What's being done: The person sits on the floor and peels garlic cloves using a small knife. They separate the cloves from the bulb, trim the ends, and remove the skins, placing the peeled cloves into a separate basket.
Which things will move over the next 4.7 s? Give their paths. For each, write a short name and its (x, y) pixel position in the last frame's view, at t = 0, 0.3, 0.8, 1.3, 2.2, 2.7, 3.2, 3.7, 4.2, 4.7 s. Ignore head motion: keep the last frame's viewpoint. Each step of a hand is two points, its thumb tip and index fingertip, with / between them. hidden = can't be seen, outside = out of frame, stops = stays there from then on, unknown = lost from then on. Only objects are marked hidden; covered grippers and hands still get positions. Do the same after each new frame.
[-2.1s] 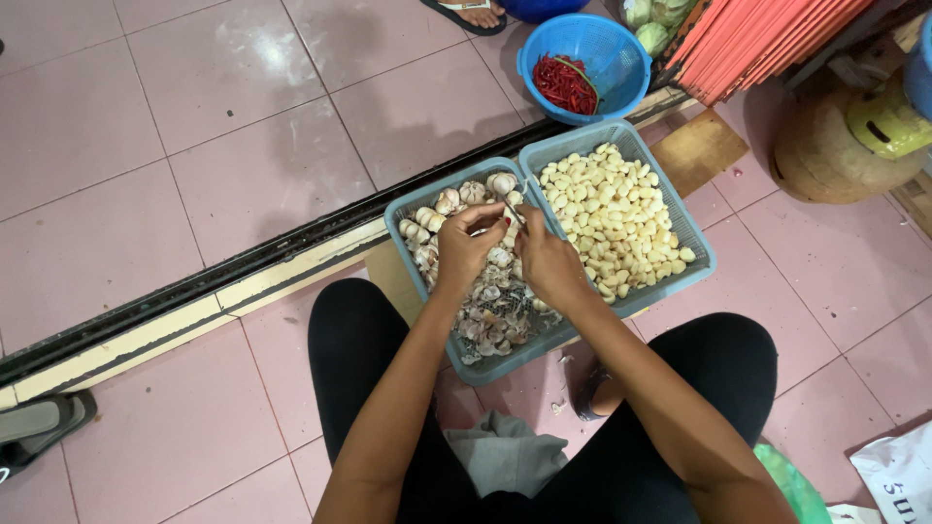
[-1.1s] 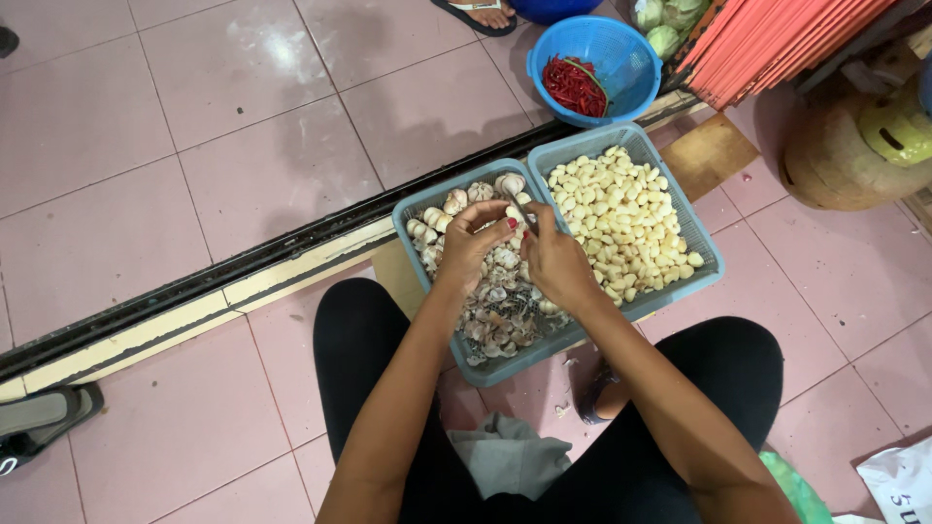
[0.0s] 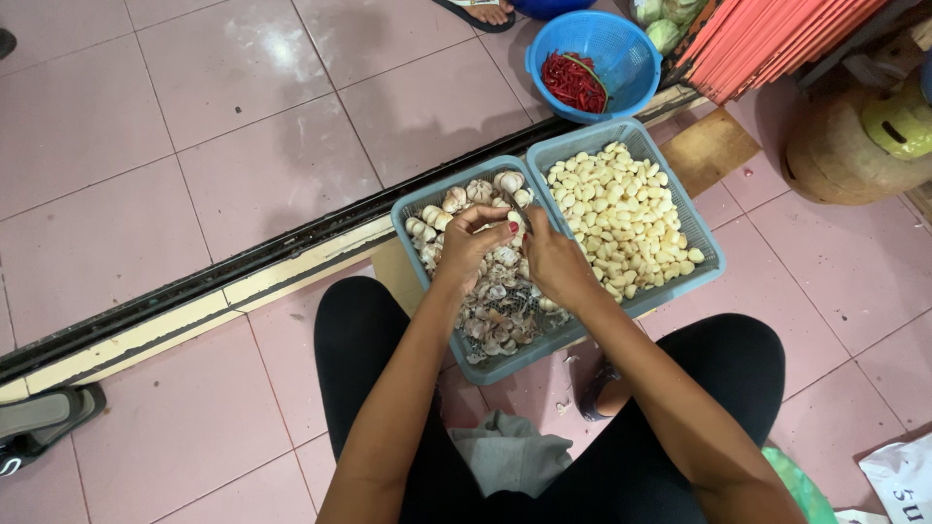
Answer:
small knife: (533, 233) (535, 231) (538, 228) (535, 230) (546, 228) (548, 234) (552, 229) (549, 232) (546, 233) (532, 236)
right hand: (525, 238)/(530, 212) (526, 236)/(532, 208) (531, 233)/(538, 204) (532, 240)/(528, 206) (535, 228)/(535, 204) (534, 227)/(540, 222) (540, 225)/(540, 208) (531, 228)/(537, 206) (536, 232)/(540, 206) (524, 241)/(527, 215)

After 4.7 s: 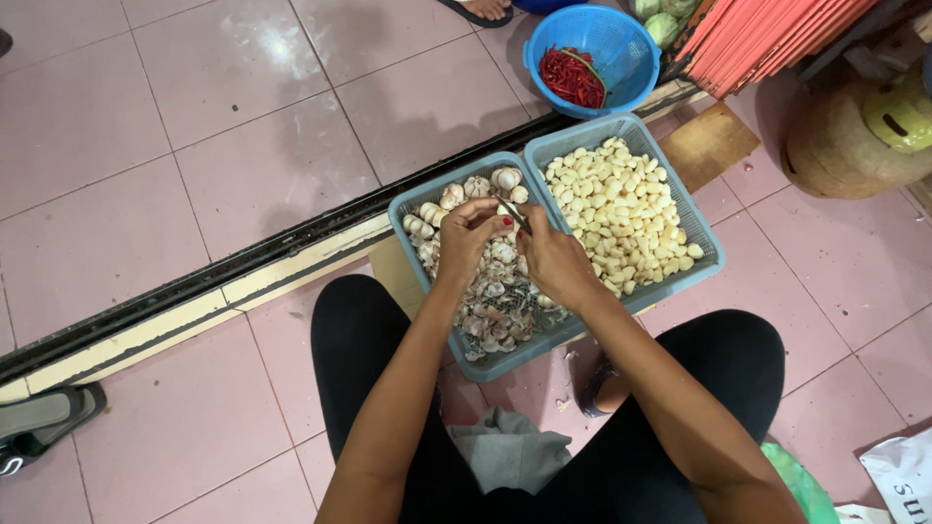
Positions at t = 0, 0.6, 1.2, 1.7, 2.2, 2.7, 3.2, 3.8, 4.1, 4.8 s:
small knife: (530, 231) (535, 233) (532, 232) (540, 227) (537, 233) (532, 230) (562, 231) (648, 215) (625, 220) (597, 222)
garlic clove: (504, 213) (507, 214) (507, 210) (510, 211) (510, 214) (510, 215) (530, 239) hidden hidden hidden
partial garlic bulb: (549, 300) (549, 300) (549, 300) (549, 300) (549, 300) (549, 300) (549, 300) (549, 300) (549, 300) (566, 273)
left hand: (503, 217)/(501, 202) (505, 219)/(506, 205) (505, 215)/(504, 201) (508, 219)/(508, 201) (510, 223)/(506, 206) (509, 224)/(502, 209) (526, 248)/(524, 220) (515, 284)/(538, 277) (518, 285)/(520, 286) (569, 284)/(569, 265)
right hand: (521, 237)/(525, 210) (526, 236)/(528, 214) (524, 236)/(529, 206) (537, 228)/(536, 200) (527, 230)/(529, 203) (523, 233)/(526, 206) (539, 229)/(540, 232) (624, 219)/(639, 208) (603, 227)/(614, 214) (577, 229)/(591, 216)

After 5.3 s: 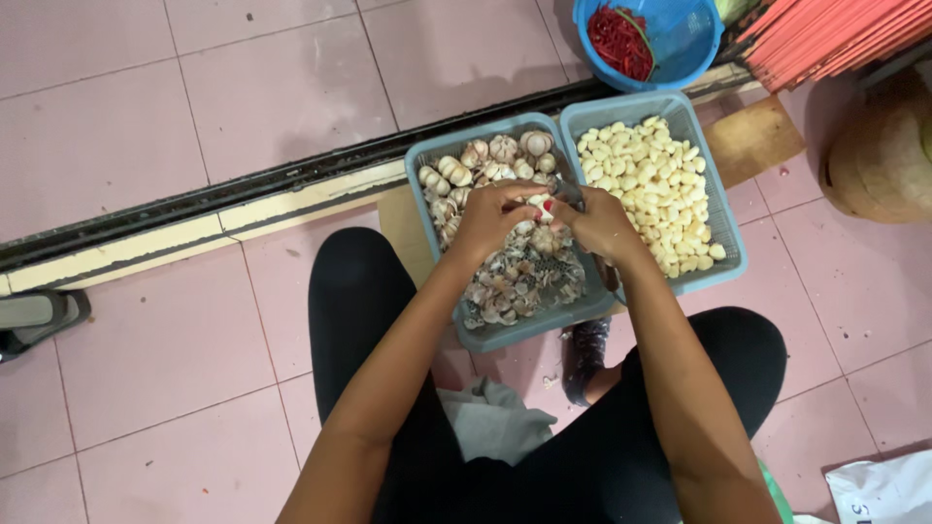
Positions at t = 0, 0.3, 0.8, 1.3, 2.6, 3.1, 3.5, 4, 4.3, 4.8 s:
small knife: (578, 211) (567, 201) (565, 194) (549, 179) (557, 192) (557, 197) (579, 193) (565, 190) (559, 189) (557, 190)
partial garlic bulb: (540, 205) (533, 203) (543, 235) stops
garlic clove: hidden hidden (522, 180) (529, 162) (537, 174) stops
left hand: (538, 211)/(544, 190) (524, 201)/(522, 189) (521, 180)/(520, 170) (523, 168)/(522, 157) (524, 175)/(528, 170) (539, 185)/(539, 173) (542, 183)/(543, 168) (537, 176)/(540, 160) (537, 177)/(542, 165) (535, 178)/(540, 168)
right hand: (551, 206)/(554, 211) (536, 196)/(543, 200) (542, 198)/(562, 201) (538, 179)/(546, 151) (541, 189)/(550, 174) (545, 195)/(561, 178) (570, 193)/(580, 184) (555, 199)/(566, 173) (549, 193)/(560, 165) (547, 195)/(559, 168)

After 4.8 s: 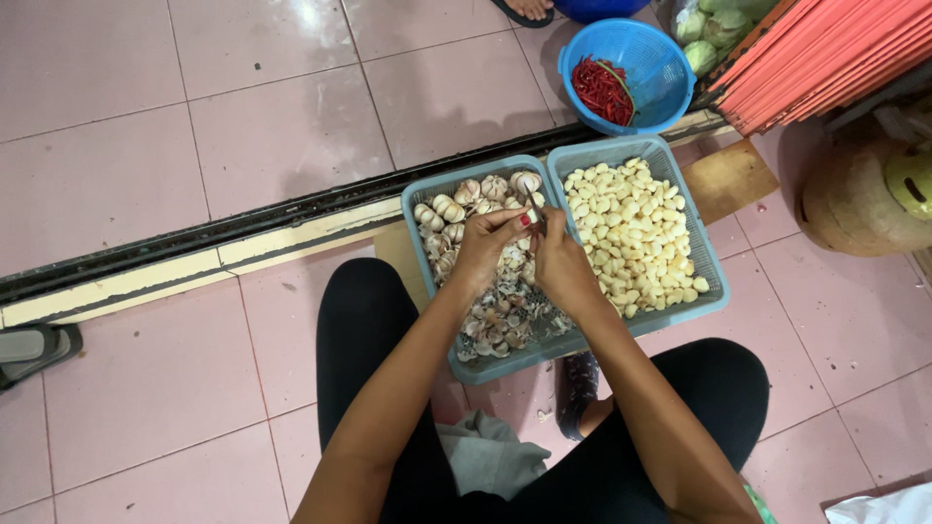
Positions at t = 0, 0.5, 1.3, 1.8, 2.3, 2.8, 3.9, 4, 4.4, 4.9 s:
small knife: (546, 231) (544, 232) (538, 232) (536, 233) (547, 236) (553, 232) (636, 249) (627, 251) (604, 246) (586, 250)
left hand: (525, 220)/(530, 210) (527, 223)/(528, 208) (516, 218)/(519, 209) (513, 217)/(519, 213) (521, 223)/(525, 208) (520, 224)/(521, 204) (490, 296)/(492, 294) (490, 306)/(491, 307) (508, 308)/(516, 301) (495, 281)/(490, 249)
right hand: (537, 236)/(547, 211) (540, 237)/(545, 213) (529, 236)/(538, 215) (527, 237)/(539, 218) (533, 231)/(543, 218) (545, 231)/(559, 215) (617, 255)/(632, 234) (611, 259)/(623, 245) (594, 256)/(603, 246) (573, 254)/(582, 241)

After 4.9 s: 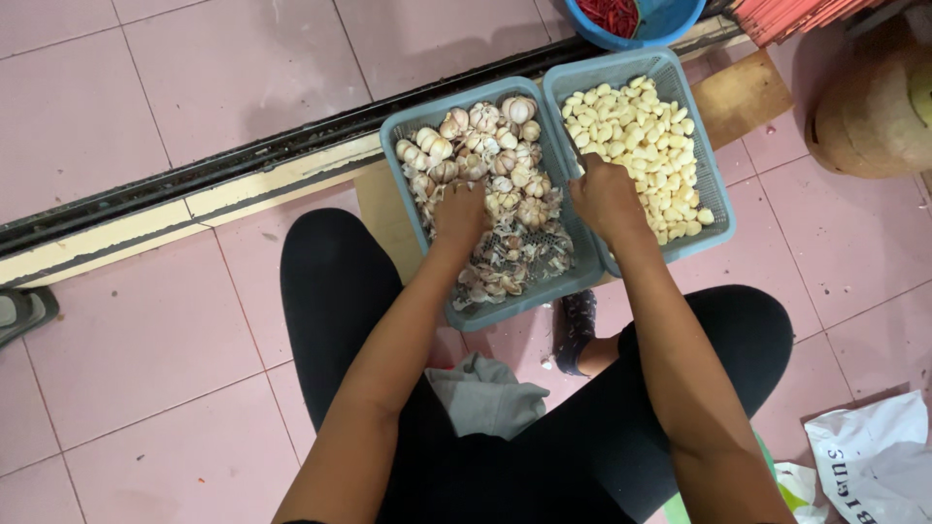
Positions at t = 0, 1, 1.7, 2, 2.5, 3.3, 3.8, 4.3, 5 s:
small knife: (587, 176) (560, 166) (566, 161) (558, 166) (567, 162) (538, 162) stops
left hand: (489, 215)/(482, 180) (526, 157)/(526, 141) (513, 160)/(518, 145) (515, 168)/(520, 153) (498, 176)/(504, 163) (513, 149)/(514, 141) (519, 156)/(519, 148) (525, 159)/(523, 151) (522, 160)/(527, 150)
right hand: (573, 182)/(582, 166) (534, 171)/(538, 146) (537, 163)/(538, 160) (525, 171)/(538, 163) (533, 173)/(536, 156) (533, 171)/(533, 142) (528, 167)/(540, 148) (536, 167)/(549, 150) (541, 165)/(550, 150)

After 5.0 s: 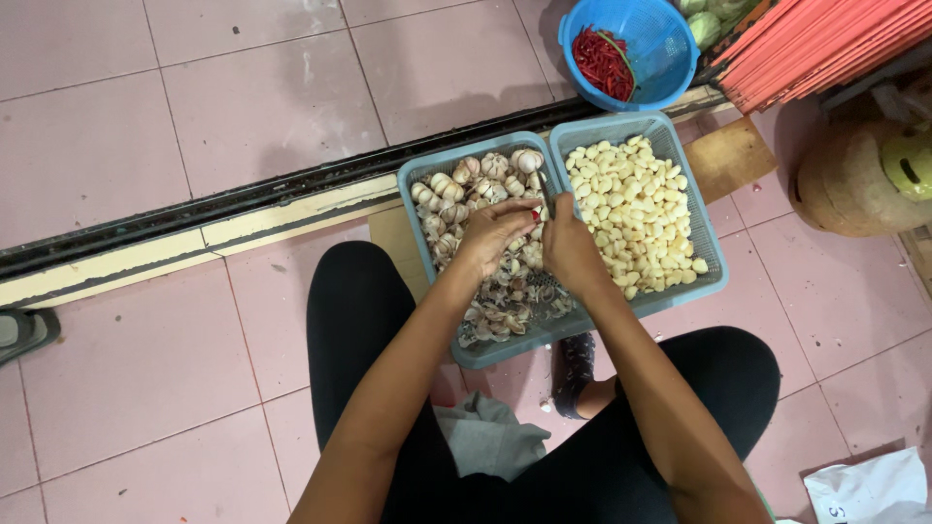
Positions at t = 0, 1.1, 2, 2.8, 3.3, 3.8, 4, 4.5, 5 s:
small knife: (552, 218) (706, 241) (678, 233) (598, 216) (564, 219) stops
garlic clove: hidden hidden hidden (525, 229) (550, 204) (554, 210) (552, 217) (554, 219) (543, 210)
left hand: (530, 213)/(535, 204) (578, 263)/(583, 252) (511, 275)/(521, 262) (527, 237)/(531, 219) (551, 211)/(542, 203) (553, 218)/(545, 211) (555, 226)/(549, 220) (550, 225)/(548, 218) (536, 213)/(540, 199)
right hand: (549, 219)/(557, 205) (678, 230)/(678, 237) (650, 228)/(654, 228) (585, 220)/(594, 206) (557, 221)/(567, 195) (554, 225)/(565, 209) (554, 228)/(565, 215) stops

